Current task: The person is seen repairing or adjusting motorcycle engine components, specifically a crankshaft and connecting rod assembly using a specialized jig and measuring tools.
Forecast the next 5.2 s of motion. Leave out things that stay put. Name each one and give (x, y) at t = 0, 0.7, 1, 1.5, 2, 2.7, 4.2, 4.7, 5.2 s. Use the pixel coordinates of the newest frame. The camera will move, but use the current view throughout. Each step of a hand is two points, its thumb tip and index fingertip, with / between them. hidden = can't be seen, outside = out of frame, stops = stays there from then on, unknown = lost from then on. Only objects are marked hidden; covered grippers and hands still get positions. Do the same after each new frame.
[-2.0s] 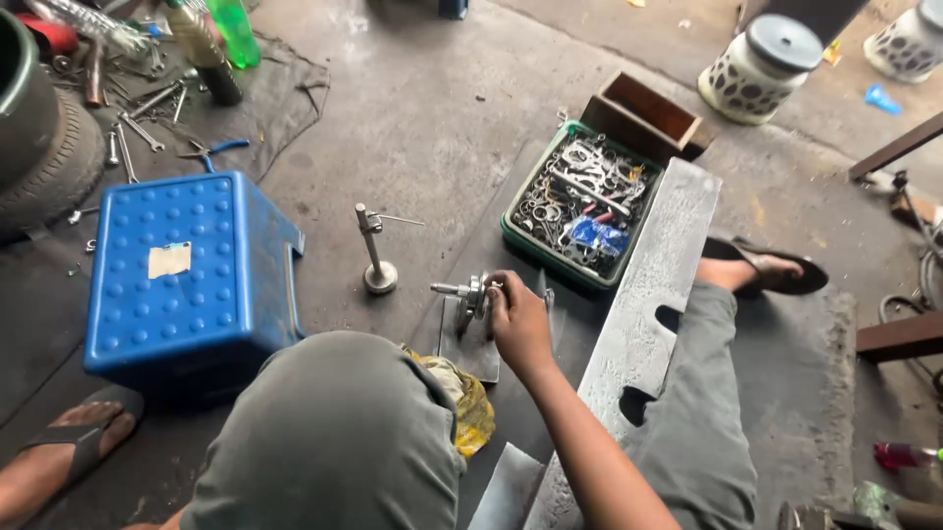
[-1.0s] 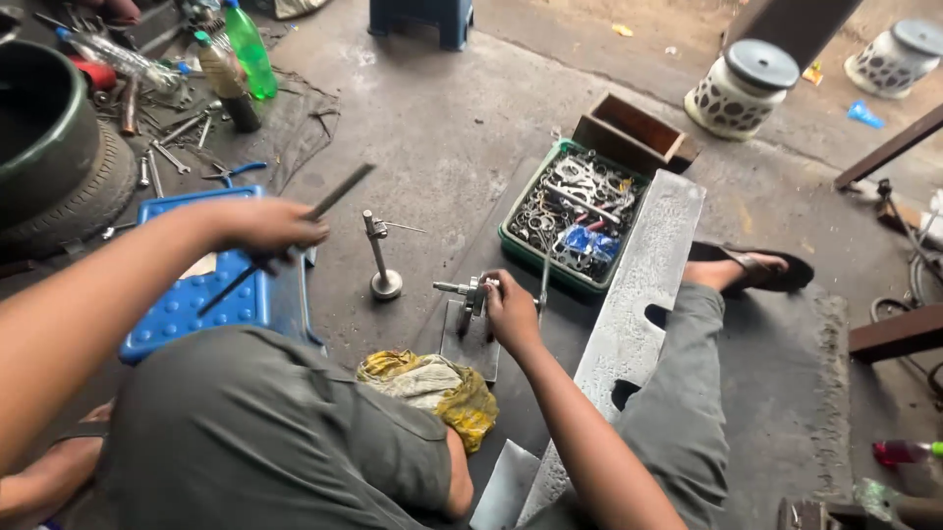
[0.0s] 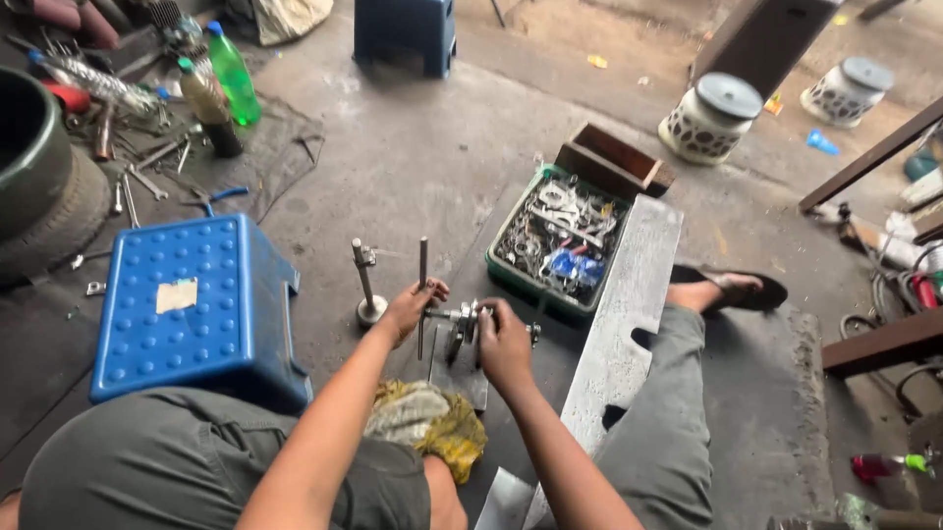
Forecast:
steel crankshaft assembly: (470, 319) (468, 323) (466, 327) (477, 324) (475, 325) (482, 321) (472, 319) (468, 330) (463, 337)
long-handled die wrench: (423, 305) (423, 313) (423, 318) (423, 317) (424, 318) (428, 315) (428, 312) (427, 320) (420, 324)
small die wrench: (535, 330) (539, 333) (539, 339) (540, 336) (545, 335) (546, 338) (530, 323) (526, 336) (499, 367)
left hand: (432, 285)/(444, 291) (430, 288)/(437, 301) (430, 291)/(436, 303) (430, 288)/(437, 304) (433, 287)/(440, 300) (436, 289)/(444, 299) (365, 275)/(406, 280) (383, 294)/(423, 297) (380, 330)/(412, 325)
right hand: (479, 313)/(479, 310) (479, 317)/(480, 313) (466, 303)/(486, 304) (478, 338)/(477, 323) (485, 320)/(484, 322) (490, 303)/(485, 305) (480, 312)/(477, 309) (480, 313)/(478, 308) (473, 300)/(471, 297)

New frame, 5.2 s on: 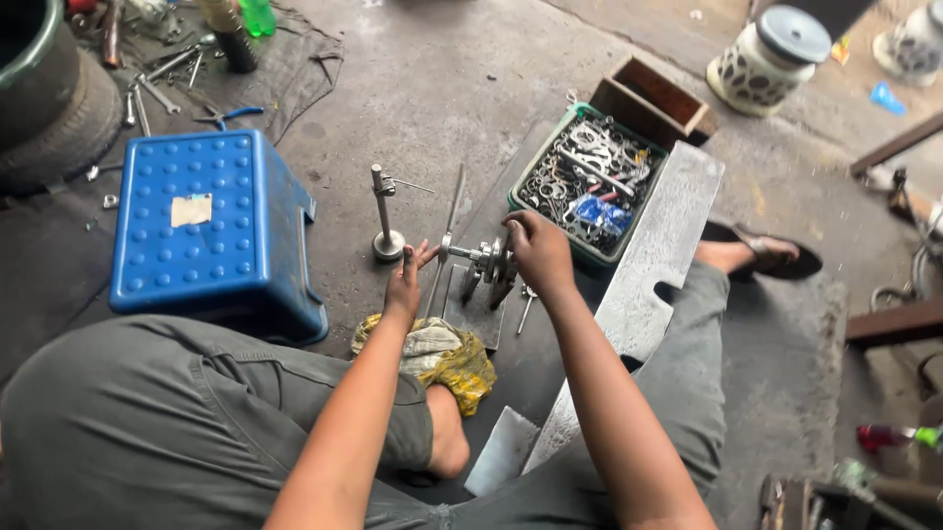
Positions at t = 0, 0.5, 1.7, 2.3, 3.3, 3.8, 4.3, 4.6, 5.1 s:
left hand: (405, 248)/(436, 247) (411, 245)/(438, 247) (417, 232)/(441, 233) (420, 243)/(440, 245) (420, 243)/(440, 243) (421, 255)/(437, 250) (418, 252)/(435, 249) stops
right hand: (508, 226)/(505, 223) (502, 236)/(500, 234) (507, 248)/(505, 242) (507, 236)/(506, 235) (509, 240)/(506, 238) (502, 251)/(502, 247) stops

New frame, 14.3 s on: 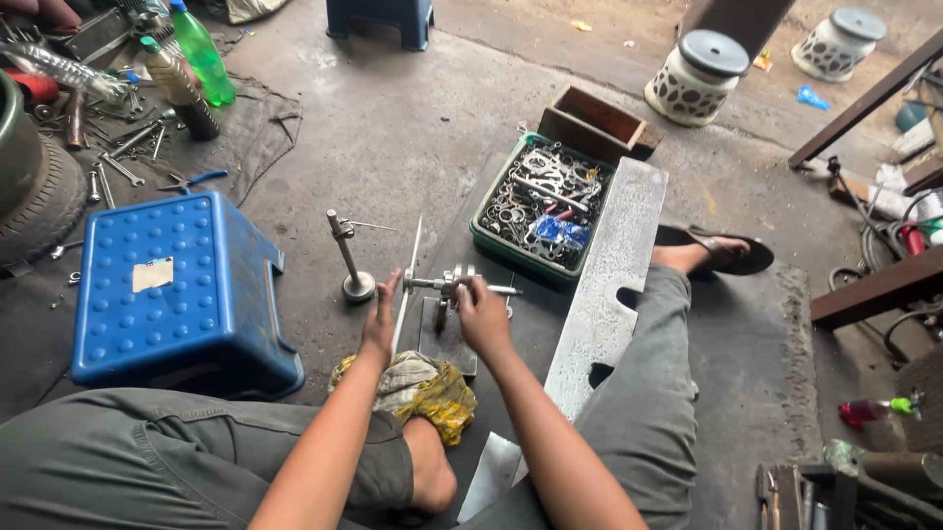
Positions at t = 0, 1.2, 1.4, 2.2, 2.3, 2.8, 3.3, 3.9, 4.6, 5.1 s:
left hand: (380, 287)/(399, 272) (367, 281)/(373, 266) (366, 280)/(373, 264) (364, 281)/(371, 265) (367, 282)/(375, 268) (365, 281)/(375, 267) (364, 280)/(374, 268) (364, 278)/(377, 263) (371, 283)/(397, 274) (371, 283)/(407, 279)

